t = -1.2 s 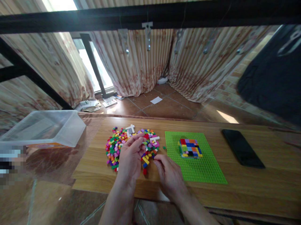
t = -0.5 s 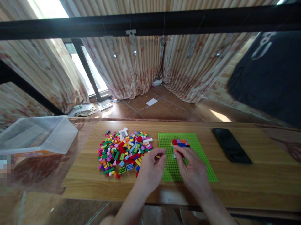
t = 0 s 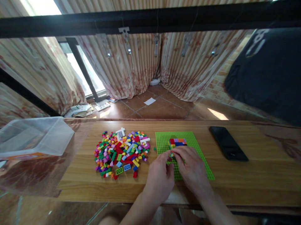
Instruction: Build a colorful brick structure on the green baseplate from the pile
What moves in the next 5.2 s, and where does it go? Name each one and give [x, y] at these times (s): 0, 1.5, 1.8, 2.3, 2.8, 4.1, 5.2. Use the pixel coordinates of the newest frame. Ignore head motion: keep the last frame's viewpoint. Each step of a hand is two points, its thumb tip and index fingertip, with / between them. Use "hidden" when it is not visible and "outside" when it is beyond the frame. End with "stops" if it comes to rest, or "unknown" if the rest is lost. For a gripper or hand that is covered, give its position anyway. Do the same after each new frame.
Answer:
left hand: [171, 166]/[174, 152] [173, 168]/[174, 152] [174, 170]/[175, 152] [173, 170]/[174, 152] [166, 158]/[165, 147] [149, 145]/[148, 141] [176, 163]/[180, 154]
right hand: [175, 153]/[171, 152] [177, 148]/[185, 139] [175, 148]/[185, 139] [174, 147]/[183, 139] [203, 143]/[199, 139] [154, 159]/[151, 160] [178, 153]/[177, 151]

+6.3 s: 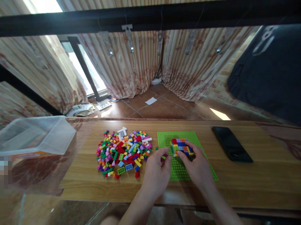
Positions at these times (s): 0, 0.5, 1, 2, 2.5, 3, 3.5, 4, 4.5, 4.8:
left hand: [170, 157]/[171, 149] [132, 137]/[131, 133] [123, 139]/[122, 134] [121, 139]/[119, 135] [132, 141]/[131, 136] [166, 155]/[167, 150] [178, 168]/[181, 154] [180, 171]/[180, 152] [179, 172]/[177, 153] [178, 170]/[176, 152]
right hand: [179, 150]/[184, 142] [169, 162]/[165, 159] [137, 181]/[136, 176] [148, 163]/[146, 161] [146, 162]/[144, 165] [177, 153]/[172, 150] [178, 153]/[174, 153] [180, 153]/[178, 149] [178, 149]/[185, 140] [178, 150]/[184, 141]

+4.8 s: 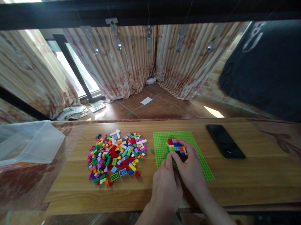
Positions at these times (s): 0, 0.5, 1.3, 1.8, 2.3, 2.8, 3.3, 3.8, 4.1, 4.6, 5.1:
green baseplate with brick structure: [181, 154] [177, 154] [178, 165] [178, 164] [180, 165] stops
left hand: [174, 172]/[172, 153] [171, 168]/[168, 154] [170, 144]/[169, 139] [175, 151]/[170, 142] [177, 141]/[172, 137] [190, 142]/[179, 141] [189, 144]/[178, 143] [184, 139]/[183, 136] [142, 140]/[145, 134] [87, 140]/[92, 136] [93, 142]/[98, 139]
right hand: [174, 151]/[180, 141] [193, 143]/[193, 136] [192, 143]/[182, 142] [188, 145]/[180, 145] [207, 146]/[194, 145] [214, 152]/[203, 150] [204, 166]/[194, 162] [193, 149]/[188, 142] [184, 144]/[183, 138] [133, 179]/[129, 175] [137, 170]/[136, 171]

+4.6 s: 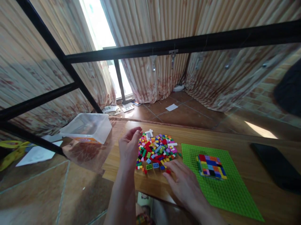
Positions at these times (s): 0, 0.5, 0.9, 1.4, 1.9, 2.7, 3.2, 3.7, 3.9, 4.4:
light blue brick: [156, 165] [156, 165] [156, 165] [158, 162] [174, 158] [205, 156] [223, 155] [216, 156] [217, 156] [214, 155]
left hand: [141, 131]/[141, 129] [143, 133]/[145, 132] [147, 133]/[149, 133] [149, 132]/[150, 132] [174, 144]/[175, 141] [210, 155]/[210, 152] [200, 157]/[204, 153] [203, 163]/[206, 157] [204, 165]/[206, 157] [205, 166]/[207, 156]
right hand: [166, 172]/[162, 167] [167, 166]/[166, 167] [158, 169]/[154, 162] [158, 165]/[155, 163] [175, 161]/[169, 155] [206, 161]/[202, 157] [223, 156]/[219, 152] [213, 158]/[212, 153] [218, 158]/[215, 152] [221, 160]/[211, 152]

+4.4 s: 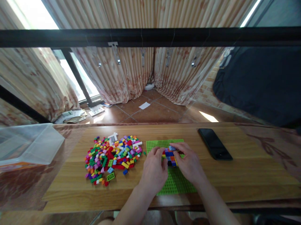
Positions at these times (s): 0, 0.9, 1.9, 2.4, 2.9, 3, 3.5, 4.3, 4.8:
left hand: [164, 160]/[166, 150] [165, 160]/[168, 149] [166, 157]/[171, 148] [167, 157]/[172, 149] [165, 154]/[171, 148] [165, 154]/[171, 148] [168, 148]/[173, 151] [169, 147]/[172, 147] [141, 139]/[144, 137]
right hand: [176, 152]/[169, 145] [175, 150]/[172, 146] [177, 149]/[171, 147] [176, 149]/[170, 147] [176, 146]/[171, 144] [174, 146]/[170, 145] [172, 146]/[171, 148] [177, 144]/[172, 146] [173, 143]/[173, 143]

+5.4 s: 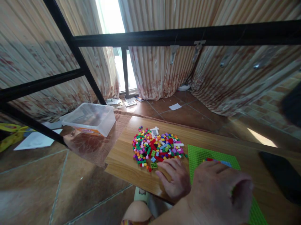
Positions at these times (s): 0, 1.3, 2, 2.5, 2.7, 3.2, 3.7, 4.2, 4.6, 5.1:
lime green brick: [154, 165] hidden [176, 156] [182, 161] stops
long red brick: [159, 159] [159, 159] [162, 156] [163, 154] [164, 153] [198, 152] [220, 165] [222, 164] stops
left hand: [252, 187]/[256, 185] [211, 156]/[218, 154] [170, 133]/[168, 129] [158, 128]/[155, 125] [158, 128]/[156, 125] [197, 152]/[200, 150] [222, 161]/[223, 159] [213, 157]/[220, 157] [215, 160]/[222, 159] [215, 162]/[227, 160]

